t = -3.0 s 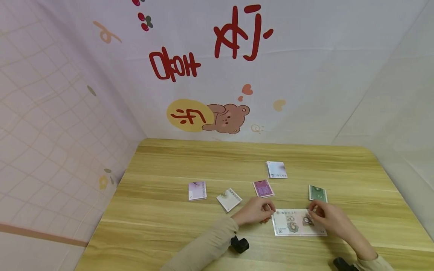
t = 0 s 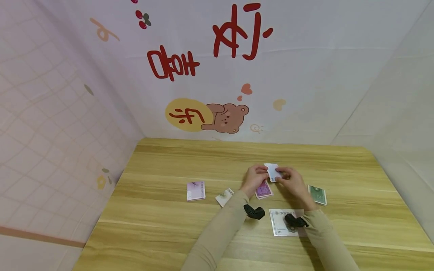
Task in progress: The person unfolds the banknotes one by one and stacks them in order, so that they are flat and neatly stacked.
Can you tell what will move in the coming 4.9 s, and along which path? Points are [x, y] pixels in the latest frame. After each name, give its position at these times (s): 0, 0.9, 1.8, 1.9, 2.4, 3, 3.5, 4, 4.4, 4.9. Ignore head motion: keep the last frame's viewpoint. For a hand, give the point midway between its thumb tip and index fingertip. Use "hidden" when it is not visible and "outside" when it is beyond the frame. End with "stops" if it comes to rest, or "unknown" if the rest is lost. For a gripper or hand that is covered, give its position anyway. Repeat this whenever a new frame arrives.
blue 10 banknote: [273, 172] [270, 173] [273, 172] [273, 172] [275, 173] [267, 190] [264, 198] [270, 193] [268, 182] [270, 176]
left hand: [270, 173] [268, 176] [256, 176] [255, 177] [256, 181] [264, 172] [271, 176] [261, 173] [255, 166] [252, 166]
right hand: [278, 175] [274, 177] [294, 174] [295, 173] [298, 170] [282, 173] [275, 177] [280, 172] [286, 180] [291, 184]

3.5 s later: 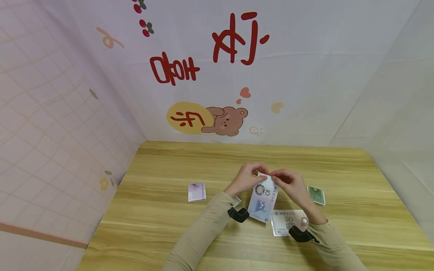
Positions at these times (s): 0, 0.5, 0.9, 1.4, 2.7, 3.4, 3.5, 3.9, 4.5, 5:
blue 10 banknote: [263, 198] [269, 193] [266, 182] [268, 176] [296, 211] [297, 221] stops
left hand: [269, 176] [260, 173] [254, 167] [251, 167] [278, 212] [279, 222] [279, 222] [278, 222] [278, 220] [275, 216]
right hand: [273, 177] [278, 173] [284, 181] [289, 184] [316, 208] [314, 216] [314, 217] [313, 218] [314, 219] [302, 209]

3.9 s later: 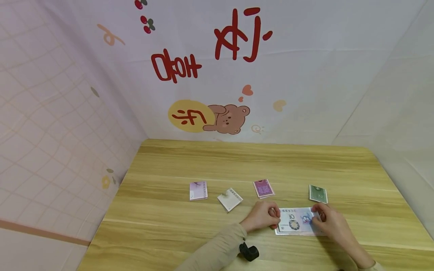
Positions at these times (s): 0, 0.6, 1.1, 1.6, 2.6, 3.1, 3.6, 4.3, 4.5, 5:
light purple 5 banknote: [199, 190] [199, 190] [199, 190] [199, 190] [199, 190] [198, 193] [198, 196] [202, 189] [206, 183] [222, 181]
left hand: [280, 221] [280, 219] [278, 215] [253, 206] [198, 183] [197, 186] [196, 189] [198, 183] [201, 179] [216, 179]
right hand: [316, 218] [317, 219] [304, 208] [259, 194] [213, 200] [204, 199] [206, 199] [211, 193] [215, 190] [230, 186]

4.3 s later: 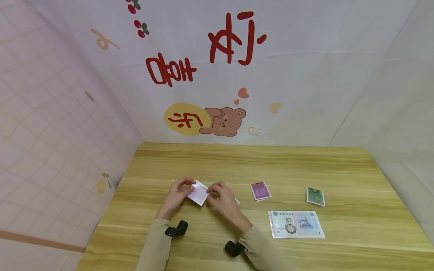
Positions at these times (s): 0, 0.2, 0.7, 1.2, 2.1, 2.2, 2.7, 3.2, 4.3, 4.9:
light purple 5 banknote: [199, 193] [203, 187] [218, 185] [223, 185] [226, 185] [228, 186] [242, 190] [261, 193] [292, 215] [295, 221]
left hand: [194, 186] [197, 182] [213, 182] [222, 185] [218, 183] [219, 184] [228, 186] [244, 192] [275, 215] [279, 222]
right hand: [208, 196] [212, 193] [227, 189] [228, 188] [236, 184] [239, 185] [257, 190] [280, 192] [313, 214] [315, 219]

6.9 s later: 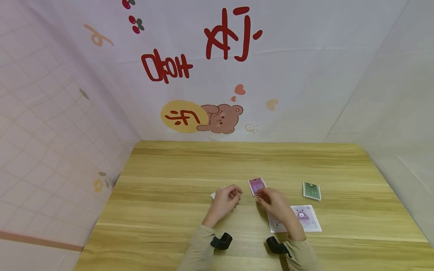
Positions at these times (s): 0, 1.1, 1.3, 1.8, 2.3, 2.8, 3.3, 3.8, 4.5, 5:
pale green 1 banknote: [214, 196] [225, 199] [226, 199] [227, 200] [230, 192] [233, 189] stops
left hand: [241, 196] [217, 189] [219, 192] [221, 195] [219, 188] [219, 186] [228, 189] stops
right hand: [259, 199] [230, 200] [230, 200] [231, 200] [236, 196] [236, 192] [235, 190] stops

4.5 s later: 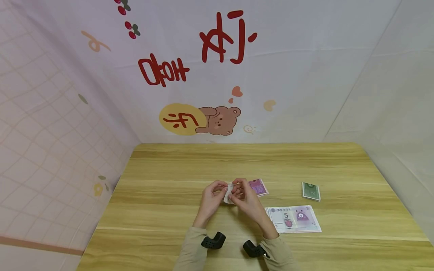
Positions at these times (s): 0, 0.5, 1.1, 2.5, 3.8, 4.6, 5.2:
pale green 1 banknote: [230, 193] [230, 192] [235, 197] [278, 205] [291, 218] [289, 218] [282, 218]
left hand: [228, 189] [228, 188] [231, 192] [262, 205] [277, 217] [273, 215] [256, 202]
right hand: [231, 191] [230, 192] [239, 194] [295, 201] [308, 215] [308, 212] [282, 203]

